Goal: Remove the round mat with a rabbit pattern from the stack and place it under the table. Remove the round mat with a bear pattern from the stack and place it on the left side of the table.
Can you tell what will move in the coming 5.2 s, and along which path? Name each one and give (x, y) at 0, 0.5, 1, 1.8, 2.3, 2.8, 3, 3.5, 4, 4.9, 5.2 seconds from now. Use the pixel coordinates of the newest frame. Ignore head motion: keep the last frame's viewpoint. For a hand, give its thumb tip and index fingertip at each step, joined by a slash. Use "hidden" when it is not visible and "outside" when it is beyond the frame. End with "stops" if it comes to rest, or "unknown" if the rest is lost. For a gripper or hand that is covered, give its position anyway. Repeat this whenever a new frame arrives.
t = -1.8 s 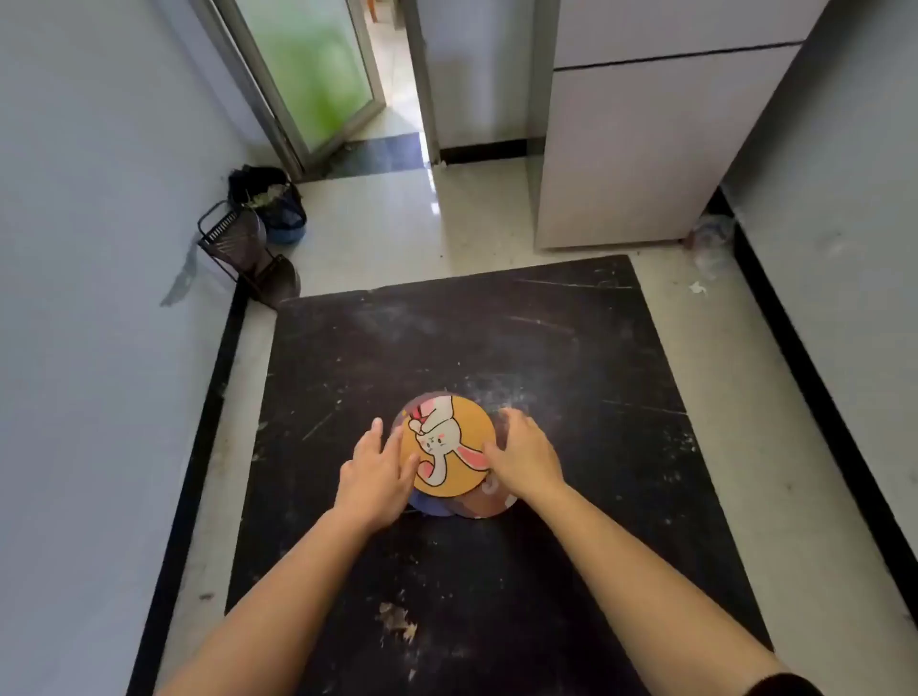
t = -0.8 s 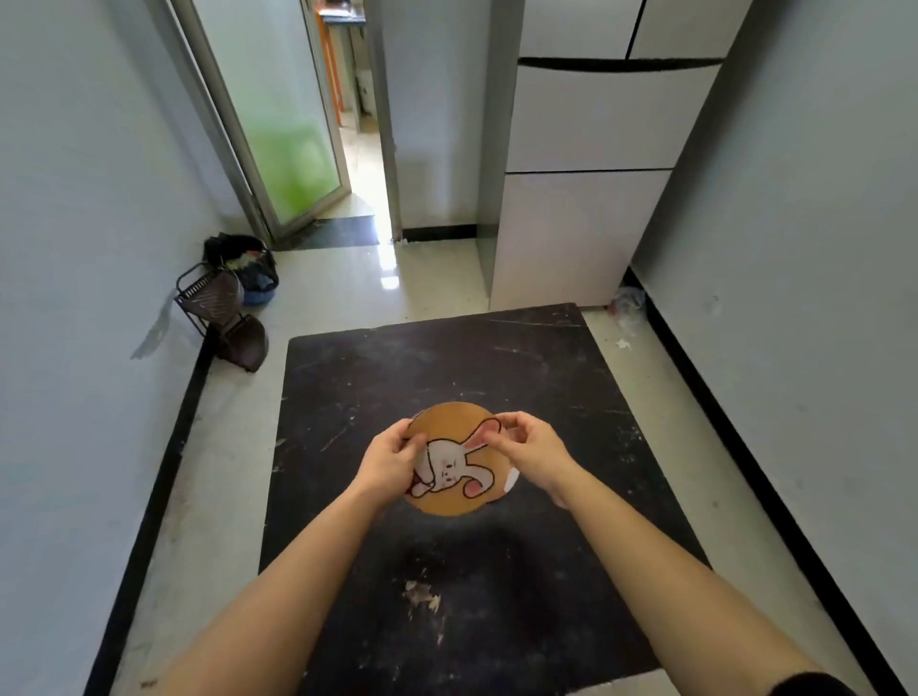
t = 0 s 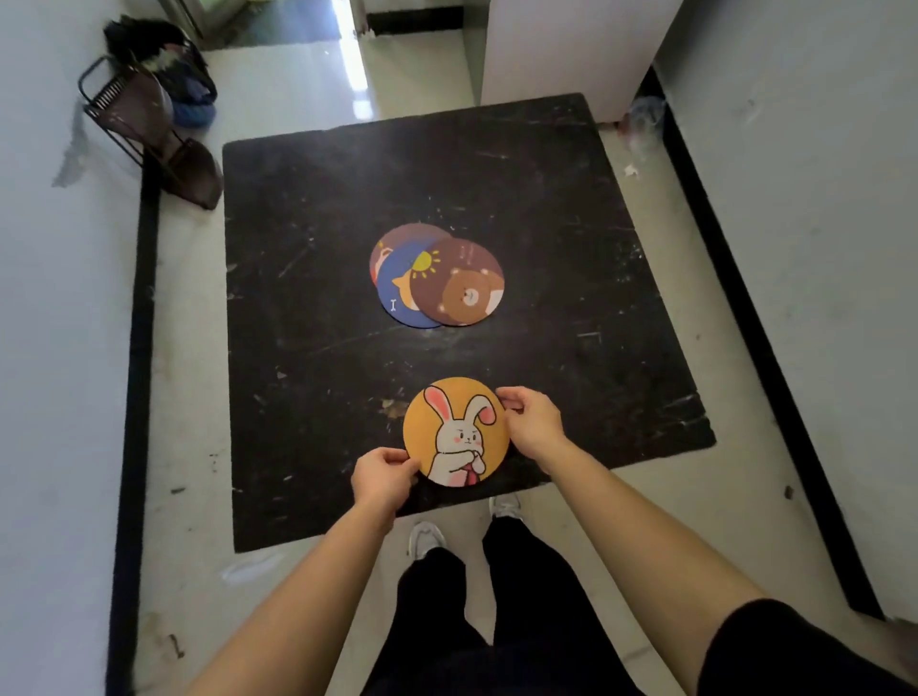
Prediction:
yellow round rabbit mat: (456, 432) (473, 437) (478, 431) stops
brown round bear mat: (459, 281) (459, 281) (459, 281) (459, 281) (459, 281) (459, 281) (459, 281) (459, 281) (463, 272) (487, 271) (484, 276)
left hand: (417, 460)/(410, 456) (438, 472)/(432, 472) (403, 358)/(378, 334) (728, 119)/(689, 19) outside outside (646, 5)/outside (491, 202)/(450, 239) (476, 288)/(449, 329) (535, 306)/(505, 312) (535, 312)/(506, 315)
right hand: (503, 409)/(499, 392) (515, 411)/(511, 389) (539, 333)/(551, 301) outside outside outside outside (474, 100)/(431, 65) (478, 240)/(451, 239) (488, 259)/(482, 264) (481, 257)/(470, 257)

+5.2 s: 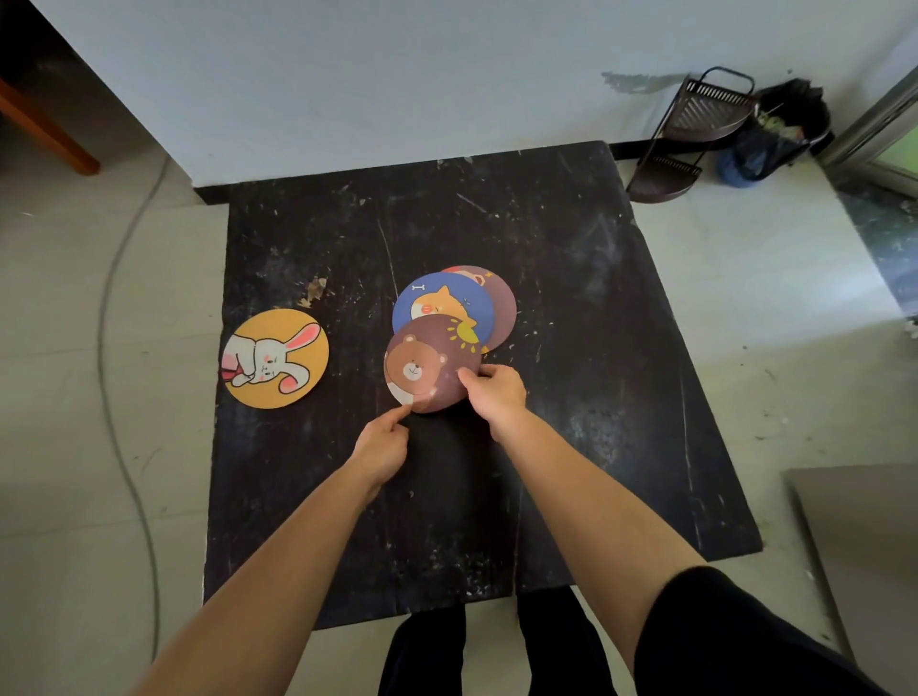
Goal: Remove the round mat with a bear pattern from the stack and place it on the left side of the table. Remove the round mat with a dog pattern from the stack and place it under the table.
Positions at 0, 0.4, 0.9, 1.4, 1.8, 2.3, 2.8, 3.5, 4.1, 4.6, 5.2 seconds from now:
brown round bear mat: (432, 363) (454, 379) (474, 497) (467, 517) stops
left hand: (397, 428)/(407, 401) (396, 402)/(381, 394) (429, 493)/(414, 492) (418, 517)/(408, 516) (408, 517)/(403, 519) (406, 130)/outside outside outside outside (520, 231)/(457, 249) (472, 329)/(454, 359)
right hand: (464, 368)/(480, 366) (497, 399)/(495, 393) (515, 476)/(519, 467) (511, 490)/(516, 484) (513, 490)/(527, 465) (688, 140)/outside outside outside outside (519, 141)/(473, 101) (477, 276)/(464, 281)

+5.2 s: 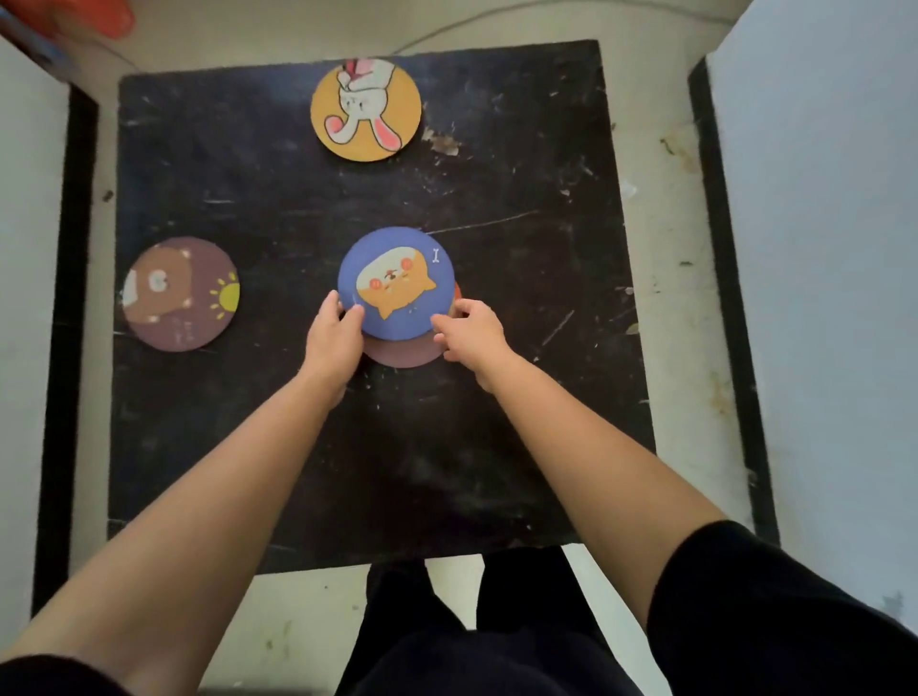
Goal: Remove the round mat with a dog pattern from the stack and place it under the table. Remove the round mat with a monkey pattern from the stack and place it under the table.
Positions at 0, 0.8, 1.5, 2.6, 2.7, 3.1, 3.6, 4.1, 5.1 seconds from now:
blue round dog mat: (396, 283) (421, 387) (395, 478) (375, 496) stops
mauve round monkey mat: (406, 349) (406, 349) (406, 349) (406, 349) (406, 349) (406, 349) (406, 349) (406, 349) (406, 314)
left hand: (358, 306)/(340, 291) (374, 366)/(360, 296) (339, 483)/(342, 483) (175, 333)/(105, 221) (142, 274)/outside (535, 312)/(459, 132) (800, 260)/(712, 172) (632, 166)/(537, 144) (454, 337)/(471, 327)
right hand: (437, 322)/(446, 312) (453, 363)/(430, 347) (449, 471)/(453, 435) (470, 302)/(566, 173) (520, 259)/(715, 43) (809, 246)/outside outside (726, 64)/outside (390, 271)/(352, 265)

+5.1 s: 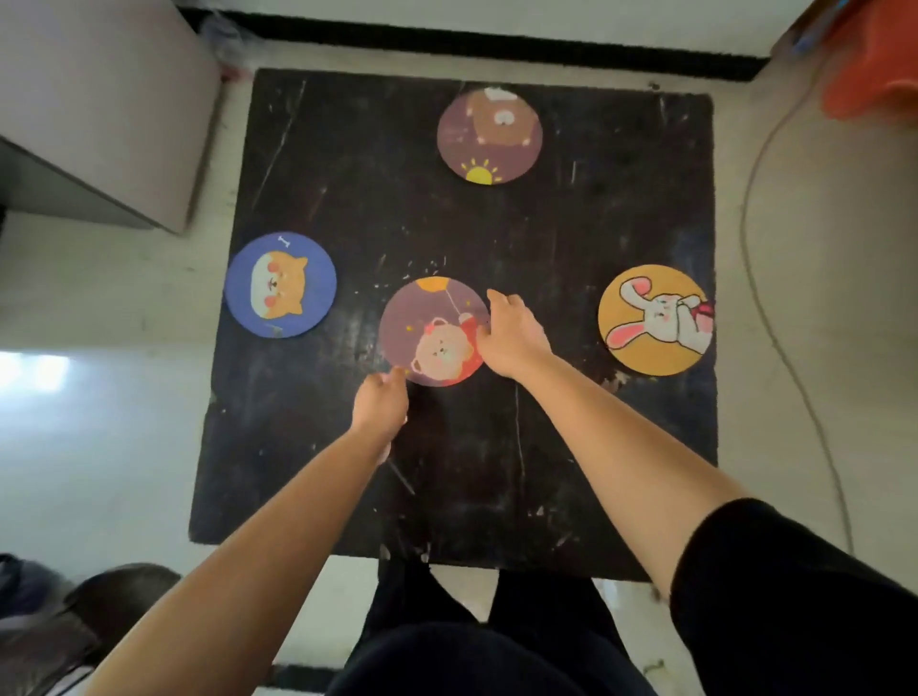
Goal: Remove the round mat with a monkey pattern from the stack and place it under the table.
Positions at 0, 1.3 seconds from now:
mauve round monkey mat: (435, 332) (444, 498)
left hand: (399, 371)/(411, 391) (395, 497)/(389, 469)
right hand: (474, 321)/(490, 288) (494, 525)/(485, 545)

